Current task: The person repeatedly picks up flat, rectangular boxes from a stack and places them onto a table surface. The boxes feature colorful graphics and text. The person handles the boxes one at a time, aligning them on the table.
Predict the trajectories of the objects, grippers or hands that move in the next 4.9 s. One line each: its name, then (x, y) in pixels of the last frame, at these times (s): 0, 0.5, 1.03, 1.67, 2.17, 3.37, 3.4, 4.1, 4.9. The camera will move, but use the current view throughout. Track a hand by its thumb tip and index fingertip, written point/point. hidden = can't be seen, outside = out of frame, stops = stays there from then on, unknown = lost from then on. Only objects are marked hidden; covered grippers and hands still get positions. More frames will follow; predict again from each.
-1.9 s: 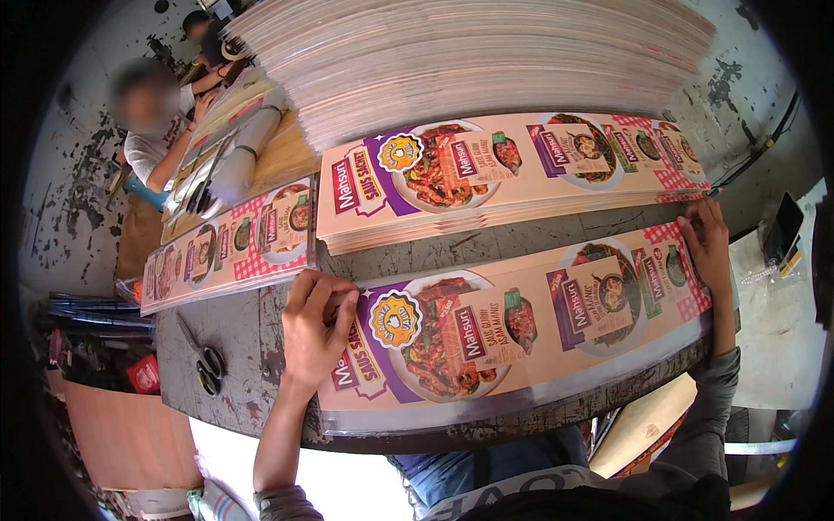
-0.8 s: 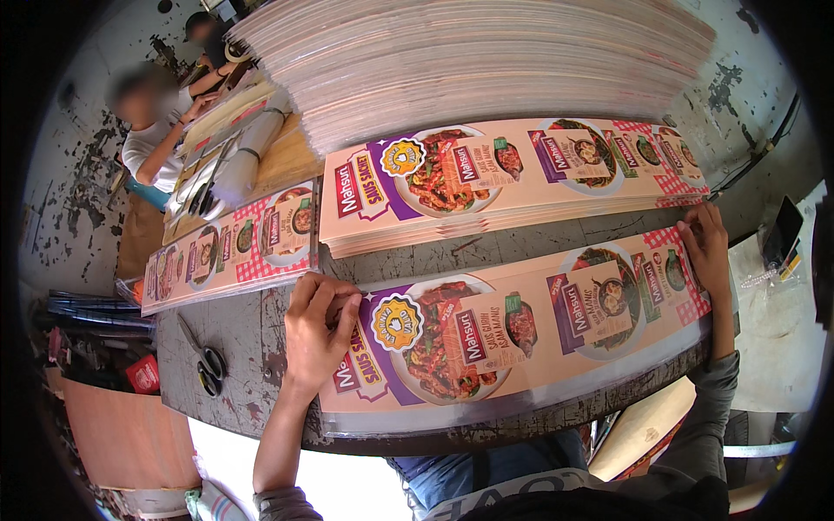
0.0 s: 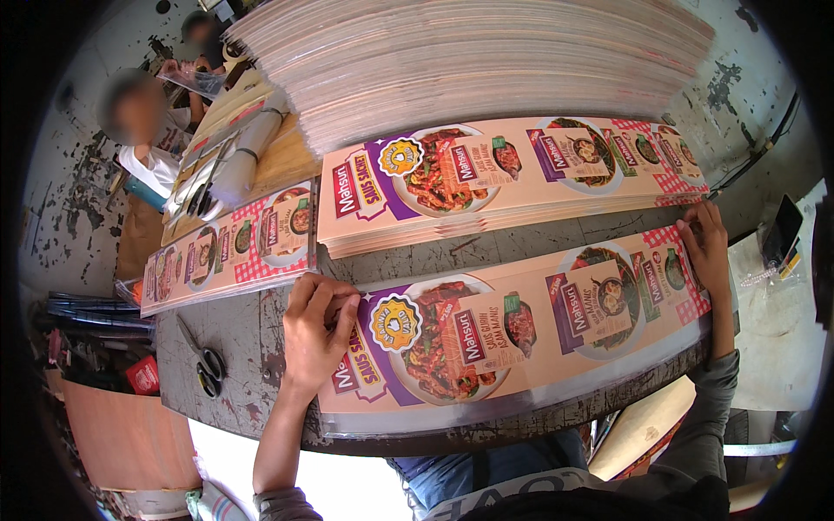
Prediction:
left hand: (350, 299)/(346, 294) (351, 299)/(347, 294) (351, 299)/(347, 294) (351, 301)/(347, 296) (351, 302)/(347, 297) (350, 300)/(348, 296) (350, 300)/(347, 296) (345, 297)/(344, 294) (360, 319)/(348, 300)

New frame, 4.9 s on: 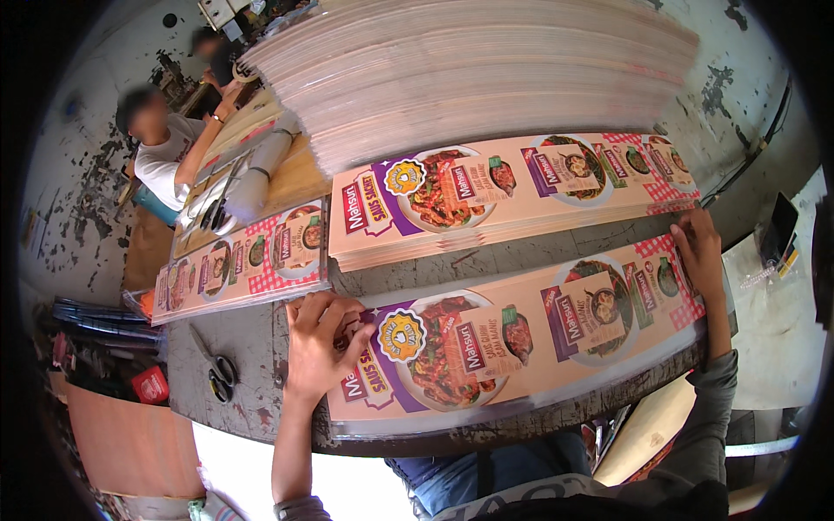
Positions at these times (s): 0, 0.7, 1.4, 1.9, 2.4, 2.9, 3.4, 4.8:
printed Mahsuri card in clear sleeve: (532, 337) (531, 347) (532, 341) (510, 308) (509, 317) (511, 319) (516, 336) (511, 327)
left hand: (368, 329)/(357, 311) (380, 336)/(361, 312) (385, 332)/(364, 315) (350, 281)/(337, 275) (353, 302)/(343, 287) (350, 300)/(338, 295) (350, 307)/(342, 300) (329, 290)/(323, 290)
right hand: (676, 228)/(684, 225) (675, 231)/(686, 225) (673, 232)/(686, 232) (662, 211)/(679, 212) (662, 229)/(675, 223) (661, 231)/(673, 224) (663, 234)/(676, 229) (669, 218)/(680, 219)

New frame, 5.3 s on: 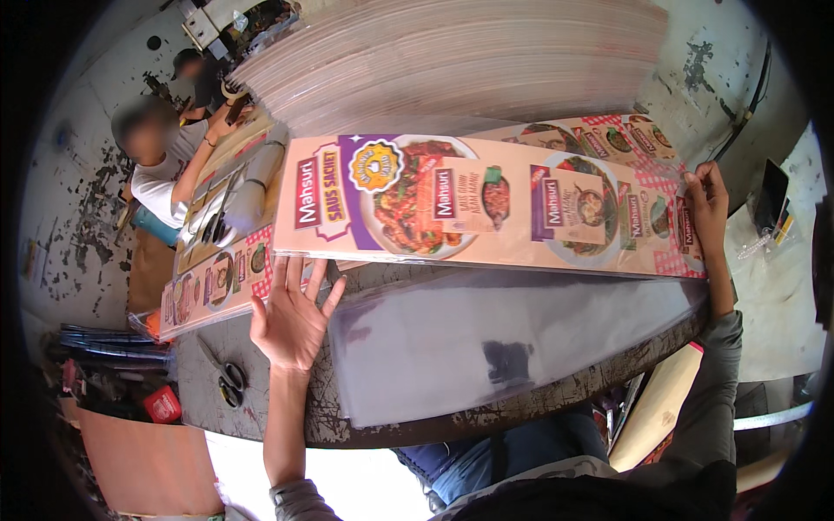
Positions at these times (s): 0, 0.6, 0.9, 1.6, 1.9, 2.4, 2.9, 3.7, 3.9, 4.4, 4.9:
printed Mahsuri card in clear sleeve: (515, 204) (276, 231) (236, 242) (219, 277) (212, 274) (207, 278) (206, 286) stops
printed Mahsuri card: (508, 133) (508, 133) (508, 133) (508, 133) (508, 133) (508, 133) (508, 133) (508, 133) (508, 133) (498, 170) (493, 173)
left hand: (245, 298)/(284, 242) (250, 285)/(259, 268) (188, 301)/(188, 282) (214, 284)/(212, 275) (212, 287)/(204, 285) (227, 279)/(193, 293) (333, 289)/(304, 245) (359, 299)/(340, 260) (407, 328)/(394, 287) (404, 329)/(397, 296) (373, 307)/(361, 310)
right hand: (688, 171)/(694, 181) (583, 167)/(591, 120) (589, 180)/(591, 150) (579, 197)/(586, 148) (584, 200)/(588, 148) (581, 194)/(579, 146) (581, 193)/(571, 161) (579, 186)/(574, 151) (561, 188)/(541, 135) (553, 190)/(532, 120) (550, 145)/(550, 101)

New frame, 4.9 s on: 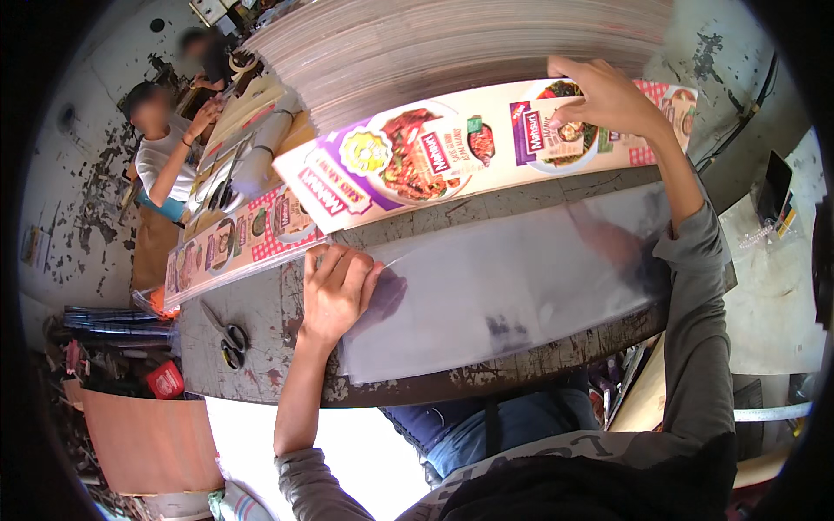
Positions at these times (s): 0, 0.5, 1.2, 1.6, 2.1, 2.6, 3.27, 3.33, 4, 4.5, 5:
printed Mahsuri card: (498, 137) (407, 102) (298, 124) (282, 147) (532, 170) (532, 185) stops
clear plastic sleeve: (525, 283) (526, 285) (518, 284) (534, 291) (531, 294) (528, 302) (528, 305) (528, 305) (532, 308) stops
left hand: (377, 267)/(366, 268) (393, 279)/(380, 278) (385, 275)/(375, 271) (375, 266)/(365, 269) (374, 280)/(362, 266) (339, 277)/(332, 260) (339, 274)/(326, 270) stops
right hand: (555, 117)/(555, 75) (498, 72)/(485, 41) (371, 101)/(382, 68) (355, 130)/(375, 101) (582, 151)/(591, 133) (576, 157)/(588, 142) (581, 158)/(585, 139) (581, 156)/(589, 139) (579, 160)/(584, 142) (582, 162)/(592, 145) (582, 160)/(593, 145)

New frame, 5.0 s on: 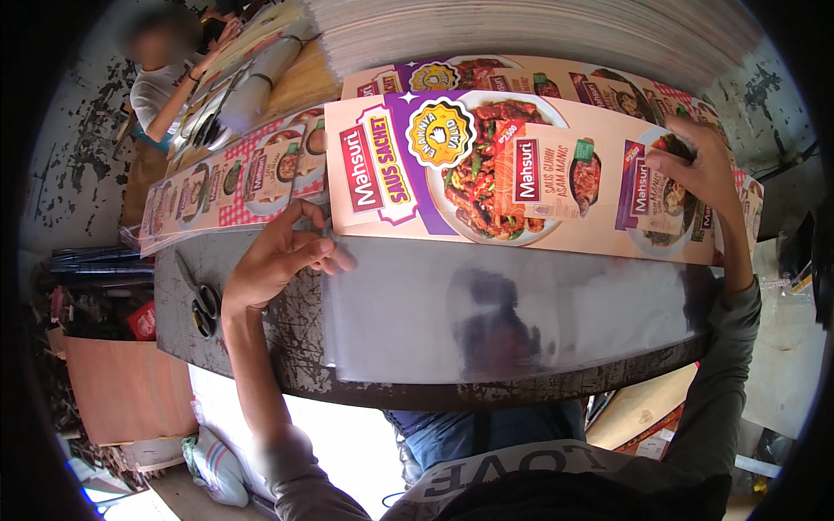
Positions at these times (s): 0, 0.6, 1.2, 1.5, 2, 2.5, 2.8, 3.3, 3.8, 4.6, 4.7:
printed Mahsuri card: (605, 180) (609, 180) (597, 192) (594, 205) (588, 226) (590, 229) (588, 236) (589, 245) (590, 272) (585, 263) (586, 266)
clear plastic sleeve: (560, 315) (560, 316) (566, 315) (566, 317) (566, 324) (566, 303) (566, 303) (566, 303) (566, 303) (574, 280) (574, 282)
left hand: (331, 242)/(320, 228) (333, 240)/(331, 223) (333, 240)/(332, 212) (330, 243)/(330, 206) (333, 241)/(332, 204) (420, 253)/(390, 194) (430, 270)/(398, 190) (413, 266)/(399, 196) (414, 260)/(398, 210) (390, 232)/(380, 207) (387, 229)/(375, 206)
right hand: (648, 158)/(660, 144) (654, 157)/(657, 139) (641, 168)/(650, 151) (633, 180)/(645, 161) (630, 201)/(639, 166) (681, 229)/(693, 181) (670, 236)/(691, 180) (673, 237)/(691, 188) (671, 235)/(690, 204) (707, 248)/(717, 204) (707, 247)/(717, 202)

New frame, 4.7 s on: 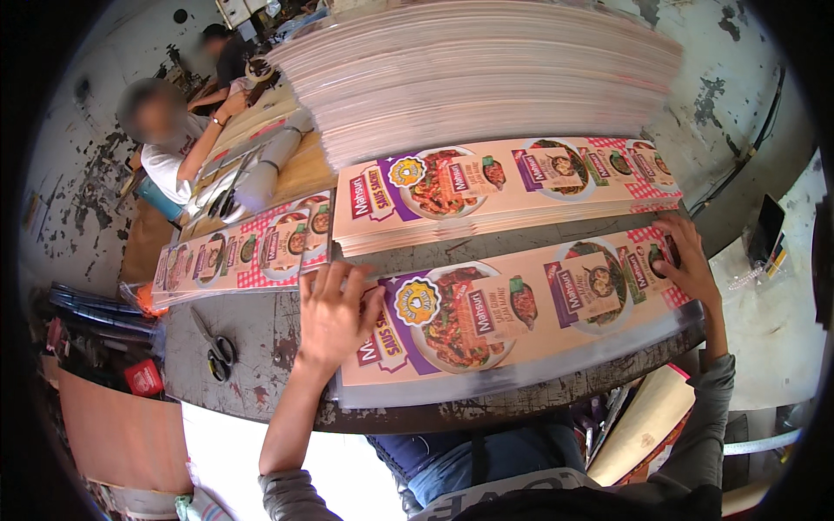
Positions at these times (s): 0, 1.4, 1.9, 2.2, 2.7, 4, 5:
printed Mahsuri card: (538, 303) (536, 310) (538, 311) (538, 309) (539, 308) (543, 314) (542, 321)
left hand: (376, 291)/(366, 272) (373, 302)/(360, 284) (376, 312)/(369, 282) (377, 304)/(357, 286) (379, 300)/(357, 288) (377, 296)/(362, 290) (372, 292)/(360, 289)
right hand: (656, 265)/(659, 224) (653, 256)/(661, 223) (658, 250)/(668, 227) stops

